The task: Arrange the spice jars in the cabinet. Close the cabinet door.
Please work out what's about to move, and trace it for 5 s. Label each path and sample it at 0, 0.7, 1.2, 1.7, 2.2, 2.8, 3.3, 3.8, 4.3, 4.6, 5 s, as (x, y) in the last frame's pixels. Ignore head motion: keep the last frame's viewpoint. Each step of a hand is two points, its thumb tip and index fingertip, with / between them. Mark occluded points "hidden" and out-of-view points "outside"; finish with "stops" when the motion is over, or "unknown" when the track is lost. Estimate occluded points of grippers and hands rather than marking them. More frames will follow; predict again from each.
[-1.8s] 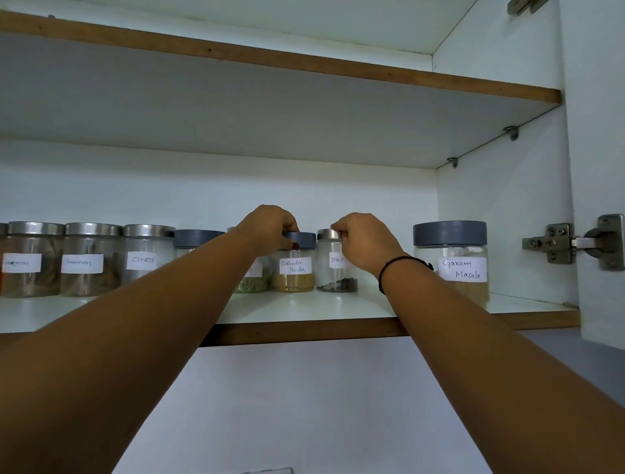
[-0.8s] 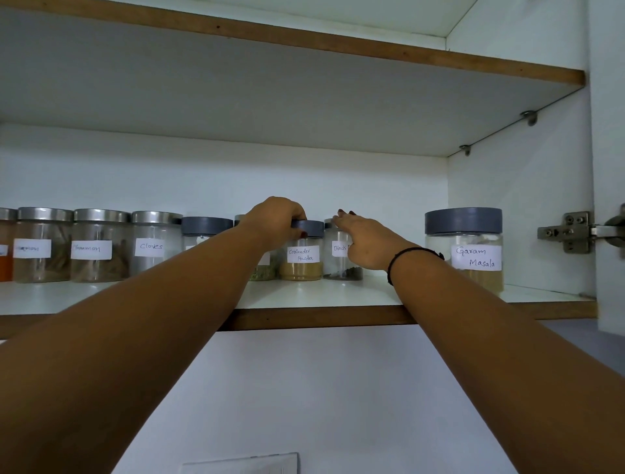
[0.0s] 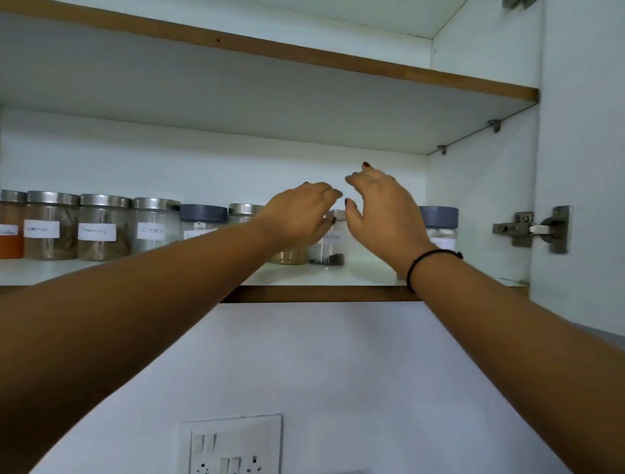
garam masala jar with grey lid: (440, 235) (420, 244) (401, 243) (379, 241) (365, 240) stops
left hand: (334, 212)/(338, 187) (434, 218)/(432, 206) (407, 221)/(401, 214) (380, 224)/(375, 216) (361, 226)/(359, 215) (355, 211)/(357, 212) (358, 187)/(352, 191) (288, 156)/(286, 166) unknown
right hand: (352, 196)/(349, 175) (467, 206)/(442, 207) (447, 221)/(417, 215) (410, 229)/(392, 223) (383, 231)/(378, 228) (380, 243)/(374, 210) (389, 217)/(387, 197) (342, 184)/(328, 177) unknown

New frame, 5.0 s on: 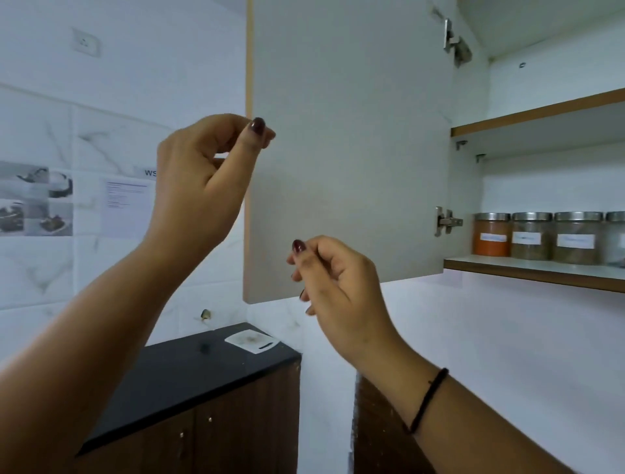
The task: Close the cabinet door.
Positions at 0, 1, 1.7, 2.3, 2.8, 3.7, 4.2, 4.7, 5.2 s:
wooden cabinet door: (347, 132) (351, 124) (410, 117) (574, 94) outside outside outside outside outside
left hand: (250, 119)/(269, 132) (260, 198)/(273, 191) (393, 215)/(386, 155) outside outside outside outside outside outside
right hand: (298, 245)/(293, 265) (310, 272)/(287, 286) (408, 296)/(376, 306) (552, 362)/(580, 340) outside outside outside outside outside

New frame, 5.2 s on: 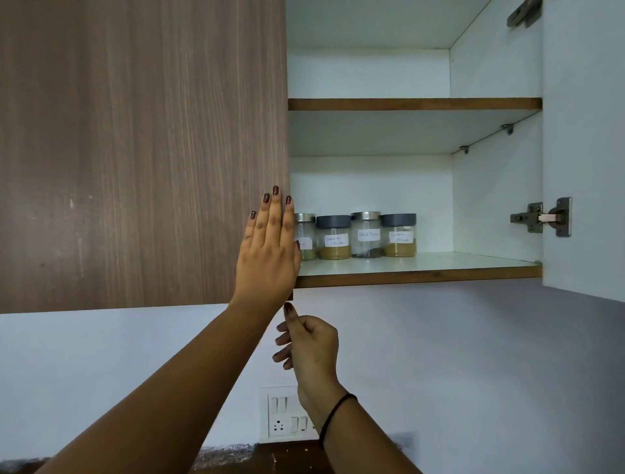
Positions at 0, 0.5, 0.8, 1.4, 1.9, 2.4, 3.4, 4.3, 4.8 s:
wooden cabinet door: (586, 132) (586, 132) (586, 132) (586, 132) (586, 132) outside outside (585, 75) (534, 82)
left hand: (294, 239)/(282, 200) (298, 248)/(279, 206) (330, 250)/(300, 209) (451, 309)/(437, 298) outside unknown
right hand: (288, 306)/(276, 331) (369, 290)/(363, 310) (393, 269)/(388, 296) (470, 306)/(465, 355) outside unknown

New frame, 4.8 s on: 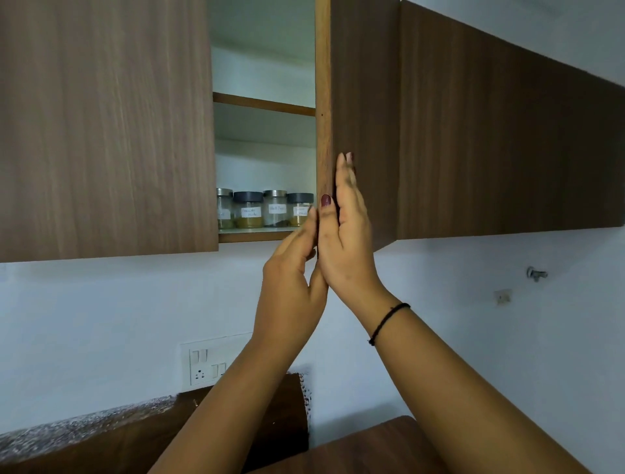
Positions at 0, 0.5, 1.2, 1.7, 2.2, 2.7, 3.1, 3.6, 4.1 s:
wooden cabinet door: (359, 117) (339, 124) (322, 121) (319, 128) (322, 135) (322, 147) (313, 158) stops
left hand: (325, 251)/(311, 203) (287, 245)/(274, 209) (250, 245)/(233, 210) (228, 244)/(218, 211) (218, 245)/(226, 208) (226, 239)/(221, 211) (227, 238)/(219, 211) (226, 240)/(220, 212) (226, 242)/(224, 213)
right hand: (326, 197)/(343, 156) (280, 202)/(294, 164) (257, 238)/(255, 204) (256, 246)/(257, 215) (248, 250)/(251, 219) (241, 237)/(239, 206) (235, 234)/(237, 205) (237, 234)/(238, 206) (235, 241)/(240, 211)

